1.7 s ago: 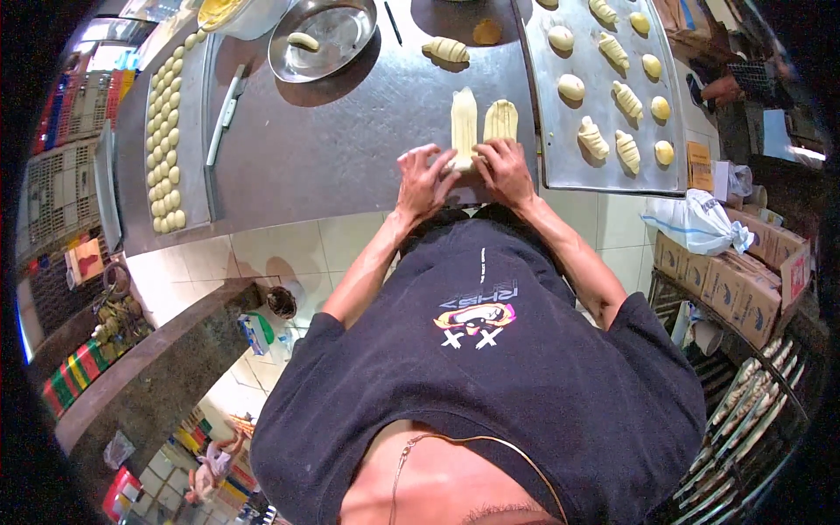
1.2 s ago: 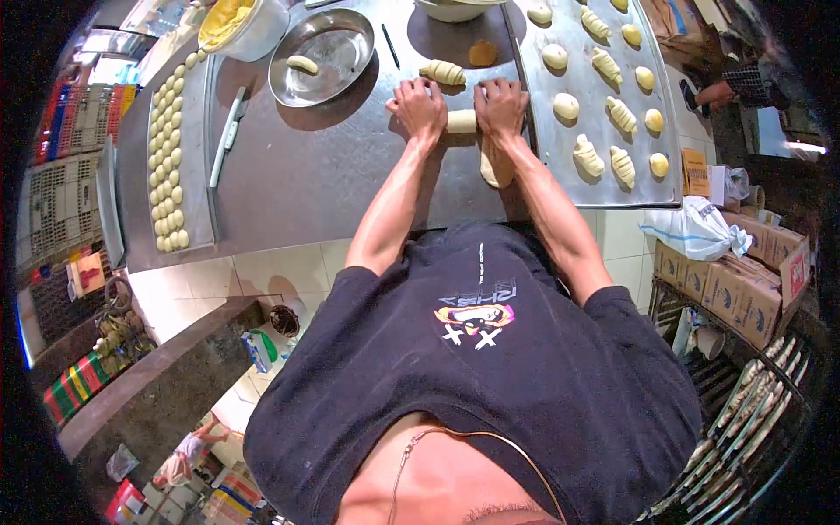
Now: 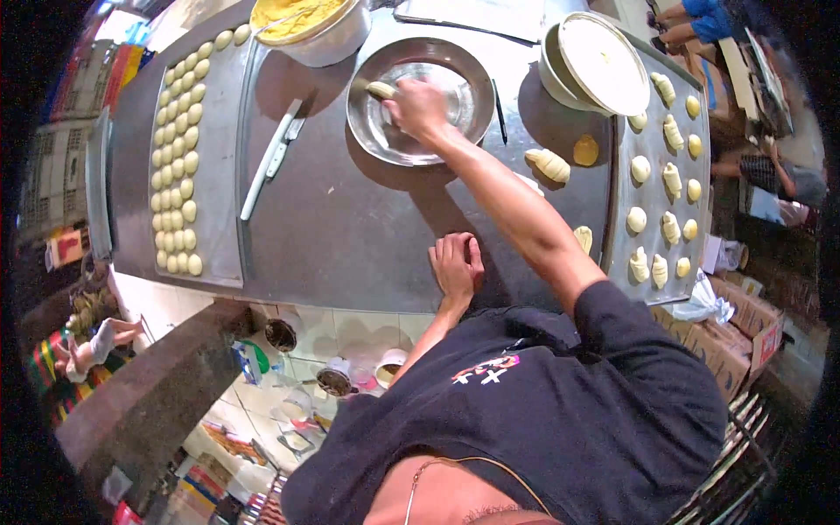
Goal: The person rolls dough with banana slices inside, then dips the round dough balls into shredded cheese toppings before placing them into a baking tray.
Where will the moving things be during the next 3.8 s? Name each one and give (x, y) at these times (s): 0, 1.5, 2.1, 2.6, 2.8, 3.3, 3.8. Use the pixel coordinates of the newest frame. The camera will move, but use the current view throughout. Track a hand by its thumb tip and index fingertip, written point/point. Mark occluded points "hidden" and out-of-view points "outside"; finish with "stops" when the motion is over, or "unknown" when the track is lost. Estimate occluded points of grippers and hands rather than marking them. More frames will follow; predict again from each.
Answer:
slit dough piece for a banana roll: (583, 239) (564, 244) (571, 248) (574, 239) (574, 238) (569, 255) (576, 226)
left hand: (474, 241)/(470, 238) (562, 199)/(538, 189) (547, 281)/(559, 273) (553, 265)/(567, 253) (550, 264)/(563, 251) (551, 285)/(558, 265) (568, 211)/(567, 194)
right hand: (394, 106)/(405, 94) (564, 200)/(599, 170) (567, 280)/(564, 273) (571, 249)/(572, 244) (566, 265)/(573, 258) (566, 286)/(572, 280) (588, 221)/(592, 213)

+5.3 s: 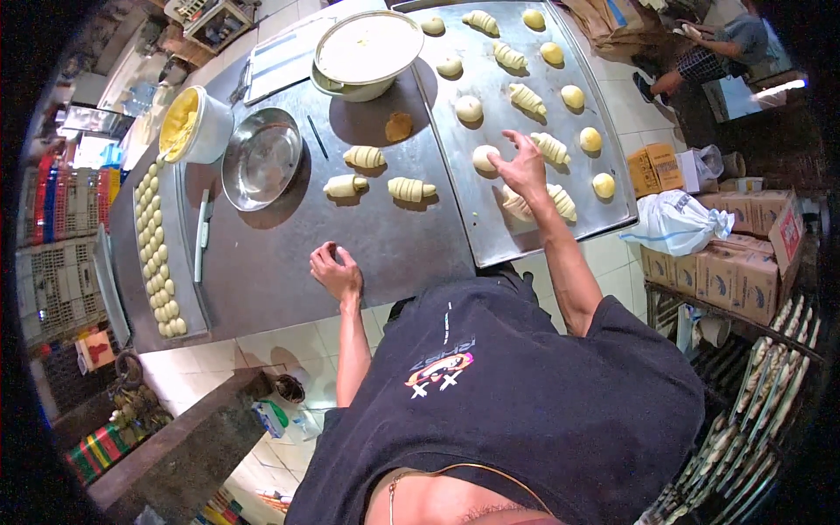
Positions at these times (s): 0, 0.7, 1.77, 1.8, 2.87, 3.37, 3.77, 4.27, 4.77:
pale round dough ball: (486, 159) (480, 155) (335, 134) (332, 133) (339, 127) stops
ridged dough roll: (516, 203) (516, 203) (516, 203) (516, 203) (511, 201) (503, 210) (501, 206) (496, 212) (505, 219)
left hand: (340, 249)/(332, 244) (340, 247)/(332, 245) (351, 251)/(340, 246) (350, 252)/(339, 247) (340, 247)/(330, 244) (338, 245)/(326, 244) (338, 245)/(326, 245) (355, 242)/(347, 234) (490, 227)/(501, 206)
right hand: (490, 157)/(504, 133) (477, 161)/(480, 140) (345, 139)/(346, 118) (347, 140)/(347, 116) (509, 214)/(515, 192) (498, 219)/(507, 198) (497, 216)/(503, 192) (500, 223)/(503, 198) (514, 223)/(513, 210)

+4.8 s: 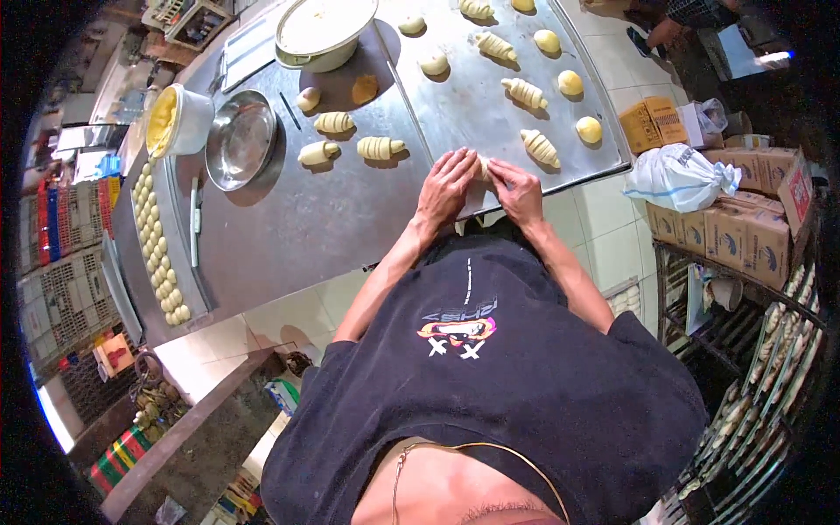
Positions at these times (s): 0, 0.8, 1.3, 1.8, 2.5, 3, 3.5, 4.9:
slit dough piece for a banana roll: (378, 148) (378, 148) (378, 148) (378, 148) (386, 142) (464, 110) (471, 112) (471, 112)
ridged dough roll: (482, 169) (478, 165) (478, 165) (478, 165) (478, 165) (478, 165) (472, 165) (505, 184)
pale round dough ball: (433, 63) (441, 64) stops
left hand: (468, 180)/(478, 158) (285, 230)/(280, 229) (288, 229)/(283, 229) (287, 229)/(282, 230) (284, 230)/(279, 230) (283, 229)/(278, 230) (280, 229)/(275, 229) (286, 223)/(281, 220)
right hand: (493, 173)/(491, 161) (439, 74)/(434, 53) (443, 72)/(441, 53) (441, 72)/(443, 50) (390, 150)/(385, 131) (458, 121)/(462, 95) (476, 174)/(471, 153) (556, 200)/(551, 210)

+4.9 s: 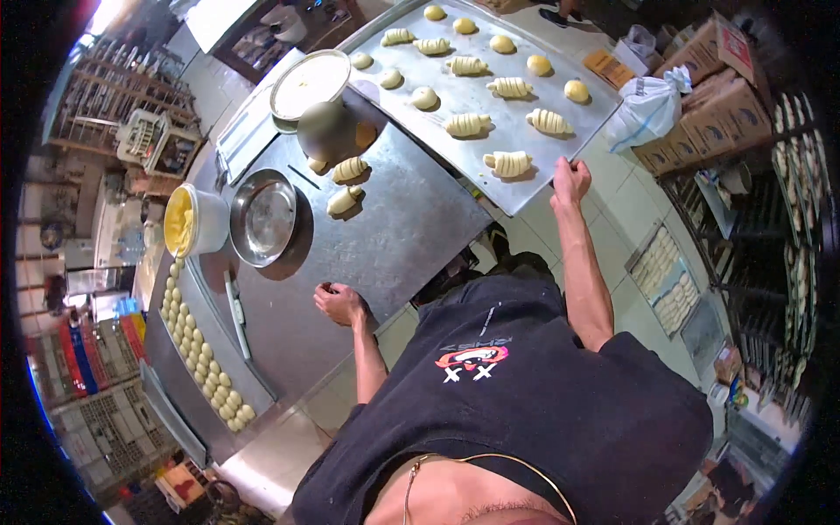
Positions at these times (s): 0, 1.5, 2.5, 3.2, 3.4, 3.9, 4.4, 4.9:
large metal baking tray of rolls and buns: (472, 87) (418, 115) stops
left hand: (332, 286)/(326, 286) (496, 220)/(492, 205) (511, 293)/(524, 298) (475, 413)/(483, 410) (466, 446)/(472, 441) (454, 504)/(456, 500) (473, 503)/(472, 501) (482, 495)/(486, 492)
right hand: (560, 161)/(561, 171) (567, 199)/(565, 188) (415, 352)/(410, 353) (412, 413)/(411, 409) (402, 446)/(400, 442) (390, 488)/(389, 485) (392, 486)/(388, 481) (391, 501)/(389, 498)

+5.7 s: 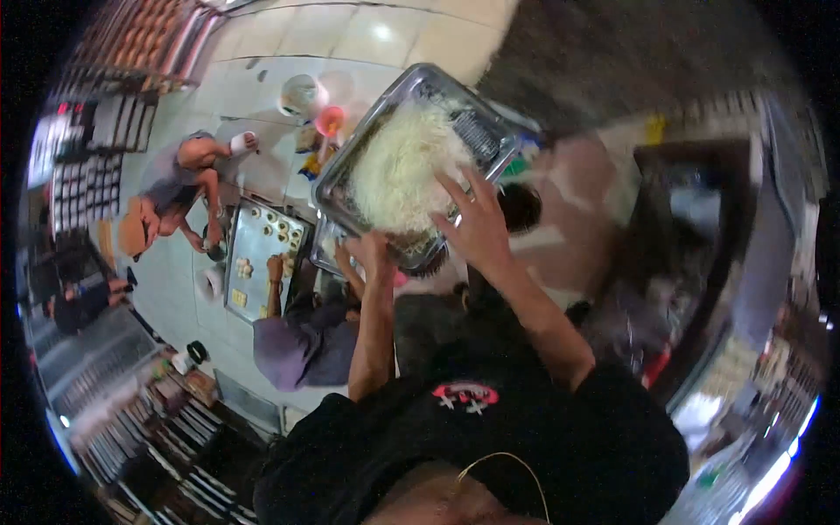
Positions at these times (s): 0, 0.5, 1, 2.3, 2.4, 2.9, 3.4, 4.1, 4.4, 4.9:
steel pan of shredded cheese: (413, 168) (614, 348) (602, 437) outside outside outside outside (526, 518) (530, 508) (532, 519)
yellow round dough ball: outside outside outside outside outside outside outside outside outside (534, 515)
left hand: (373, 221)/(370, 219) (550, 321)/(551, 309) (598, 400)/(601, 393) (528, 515)/(536, 512) (525, 516)/(536, 511) outside (524, 518)/(533, 515) (525, 497)/(524, 501) (528, 486)/(528, 488) (545, 499)/(552, 493)
right hand: (441, 209)/(444, 174) (605, 354)/(621, 334) (621, 488)/(630, 486) outside outside outside outside outside outside (529, 510)/(533, 507)

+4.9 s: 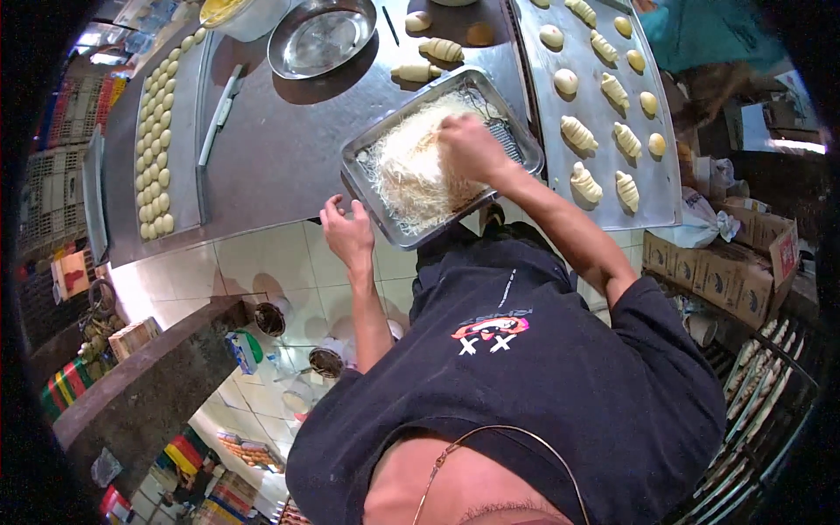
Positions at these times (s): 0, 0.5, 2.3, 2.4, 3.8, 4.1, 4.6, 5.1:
yellow round dough ball: (450, 135) (494, 135) (662, 193) stops
yellow round dough ball: (656, 144) (656, 144) (656, 144) (656, 144) (453, 132) (397, 153) (562, 140) (647, 145)
left hand: (353, 203)/(339, 198) (492, 148)/(499, 105) (385, 222)/(372, 207) (378, 225)/(366, 211) (462, 148)/(467, 110) (414, 167)/(410, 139) (624, 146)/(633, 122) (652, 130)/(659, 110)
right hand: (456, 146)/(448, 142) (502, 145)/(499, 119) (438, 155)/(438, 143) (445, 158)/(445, 148) (467, 127)/(447, 112) (464, 139)/(464, 125) (625, 181)/(632, 173) (658, 253)/(662, 249)

